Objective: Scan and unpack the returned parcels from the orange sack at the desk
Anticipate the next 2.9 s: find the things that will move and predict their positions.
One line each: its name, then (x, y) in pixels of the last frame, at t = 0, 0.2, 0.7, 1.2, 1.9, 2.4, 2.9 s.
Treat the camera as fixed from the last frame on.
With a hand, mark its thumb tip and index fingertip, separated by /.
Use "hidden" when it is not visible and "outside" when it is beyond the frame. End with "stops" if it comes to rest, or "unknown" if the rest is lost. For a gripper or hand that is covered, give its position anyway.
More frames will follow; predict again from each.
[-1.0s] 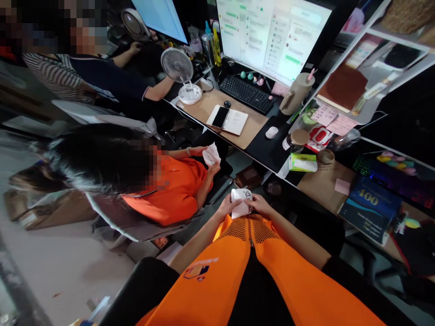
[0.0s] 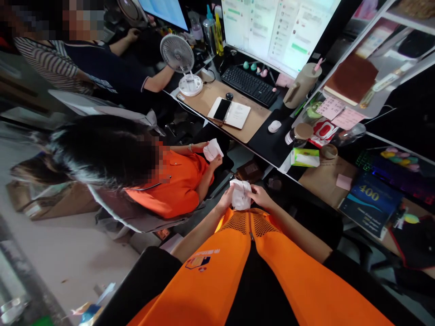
crumpled white paper: (241, 194) (243, 194) (243, 193) (246, 187) (246, 192) (246, 194) (249, 195)
left hand: (234, 182)/(241, 189) (243, 188)/(241, 189) (241, 188)/(241, 195) (245, 192)/(242, 190) (241, 189)/(237, 187) (243, 189)/(243, 189) (245, 192)/(245, 196)
right hand: (244, 193)/(244, 192) (247, 191)/(247, 192) (246, 189)/(244, 191) (254, 180)/(255, 187) (252, 186)/(252, 191) (252, 189)/(251, 192) (252, 190)/(253, 196)

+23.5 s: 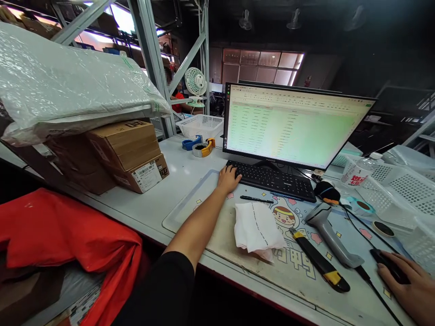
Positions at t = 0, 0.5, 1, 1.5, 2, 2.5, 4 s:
right hand: (379, 266)/(380, 250) (383, 262)/(385, 250) (384, 258)/(383, 247) (384, 259)/(383, 248) (385, 260)/(383, 249) (384, 259)/(382, 248) (384, 265)/(382, 251)

